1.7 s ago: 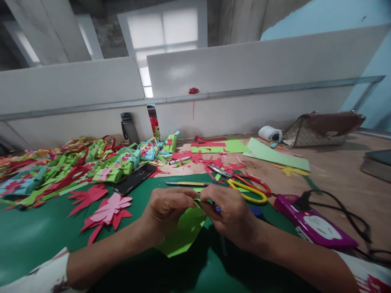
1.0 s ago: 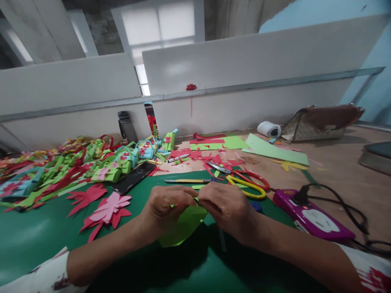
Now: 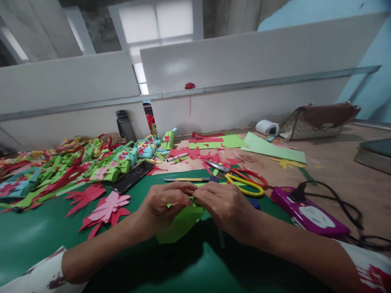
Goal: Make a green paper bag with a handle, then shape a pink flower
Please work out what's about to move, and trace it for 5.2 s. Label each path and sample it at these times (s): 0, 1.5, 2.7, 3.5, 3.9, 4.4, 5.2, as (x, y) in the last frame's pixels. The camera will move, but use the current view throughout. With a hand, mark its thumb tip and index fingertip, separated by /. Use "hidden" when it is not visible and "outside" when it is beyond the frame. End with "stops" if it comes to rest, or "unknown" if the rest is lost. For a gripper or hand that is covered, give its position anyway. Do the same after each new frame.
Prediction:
folded green paper bag: (182, 221) (183, 230) (183, 232) (183, 228) (185, 229) (182, 230) (181, 240)
left hand: (190, 203)/(193, 211) (187, 207)/(198, 204) (188, 210)/(199, 210) (186, 203)/(192, 204) (188, 207)/(194, 207) (184, 204)/(186, 208) (190, 209)/(188, 215)
right hand: (201, 200)/(197, 206) (206, 208)/(193, 208) (206, 212)/(194, 212) (203, 207)/(192, 204) (208, 211)/(197, 211) (209, 213)/(197, 213) (205, 214)/(192, 215)

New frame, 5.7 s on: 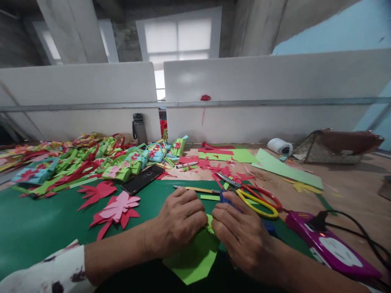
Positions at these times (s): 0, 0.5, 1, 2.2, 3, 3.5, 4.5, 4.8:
folded green paper bag: (195, 254) (200, 235) (197, 227) (196, 245) (200, 241) (197, 239) (197, 240) (200, 227)
left hand: (206, 218)/(204, 226) (202, 209)/(211, 216) (193, 202)/(203, 201) unknown
right hand: (222, 229)/(212, 235) (225, 218)/(213, 220) (223, 208)/(220, 208) (221, 220)/(210, 215) (219, 216)/(211, 215) (216, 209)/(212, 218) (222, 211)/(214, 214) (215, 206)/(210, 208)

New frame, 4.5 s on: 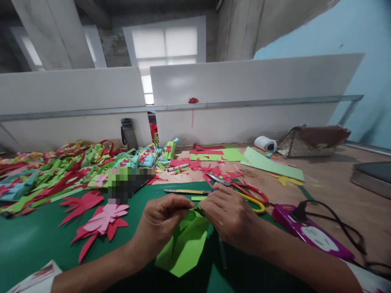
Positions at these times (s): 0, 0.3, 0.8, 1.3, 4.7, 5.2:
folded green paper bag: (185, 242) (187, 228) (185, 232) (188, 232) (173, 212) (173, 212)
left hand: (187, 212)/(193, 208) (189, 211)/(197, 204) (188, 213)/(200, 205) (191, 206)/(196, 209) (175, 199)/(178, 194) (175, 199)/(178, 194)
right hand: (209, 209)/(201, 213) (203, 205)/(197, 208) stops

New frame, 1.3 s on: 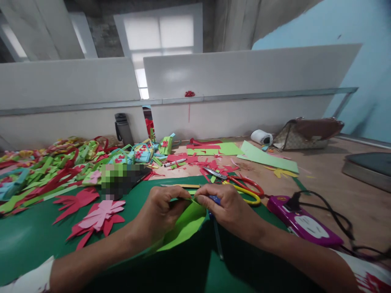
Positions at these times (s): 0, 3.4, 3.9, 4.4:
folded green paper bag: (185, 225) (169, 207) stops
blue hot glue gun: (213, 203) hidden hidden (220, 210)
left hand: (187, 200)/(193, 203) (171, 194)/(174, 188) stops

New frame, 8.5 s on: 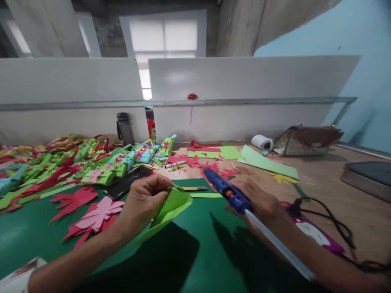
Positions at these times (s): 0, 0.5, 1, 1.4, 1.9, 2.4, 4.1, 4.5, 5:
folded green paper bag: (169, 210) (172, 216) (173, 242) (176, 240) (176, 242) (176, 233) (181, 235) (180, 234) (181, 238)
blue hot glue gun: (228, 192) (218, 209) (211, 197) stops
left hand: (172, 196)/(174, 191) (173, 198)/(179, 194) (176, 209)/(187, 208) (178, 210)/(189, 210) (180, 216)/(193, 218) (183, 215)/(191, 220) (189, 219)/(195, 209) (178, 207)/(185, 208) (179, 212)/(185, 214)
right hand: (233, 199)/(226, 184) (233, 215)/(218, 201) (198, 202)/(191, 208) (202, 211)/(203, 222) (205, 218)/(203, 223) (202, 210)/(198, 218) (203, 212)/(198, 219) (205, 220)/(194, 217) (203, 224)/(192, 218)

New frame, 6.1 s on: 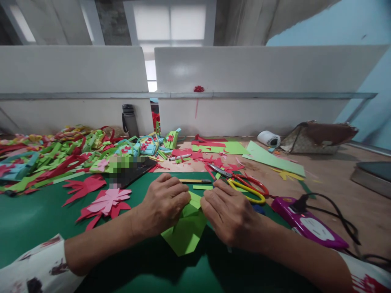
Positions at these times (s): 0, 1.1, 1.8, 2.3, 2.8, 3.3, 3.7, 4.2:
folded green paper bag: (186, 225) (187, 227) (186, 223) (189, 225) (187, 212) (195, 182) (190, 180) (191, 198)
left hand: (186, 198)/(191, 202) (188, 198)/(194, 202) (187, 197)/(193, 198) (191, 201)/(198, 207) (179, 184)/(181, 188) (164, 153)/(165, 164) (182, 174)/(186, 180) (184, 183)/(186, 190)
right hand: (209, 208)/(202, 208) (210, 208)/(208, 215) (206, 200)/(201, 200) (212, 205)/(202, 209) (218, 199)/(206, 203) (220, 185)/(220, 196) (206, 211)/(206, 209) (220, 176)/(218, 185)

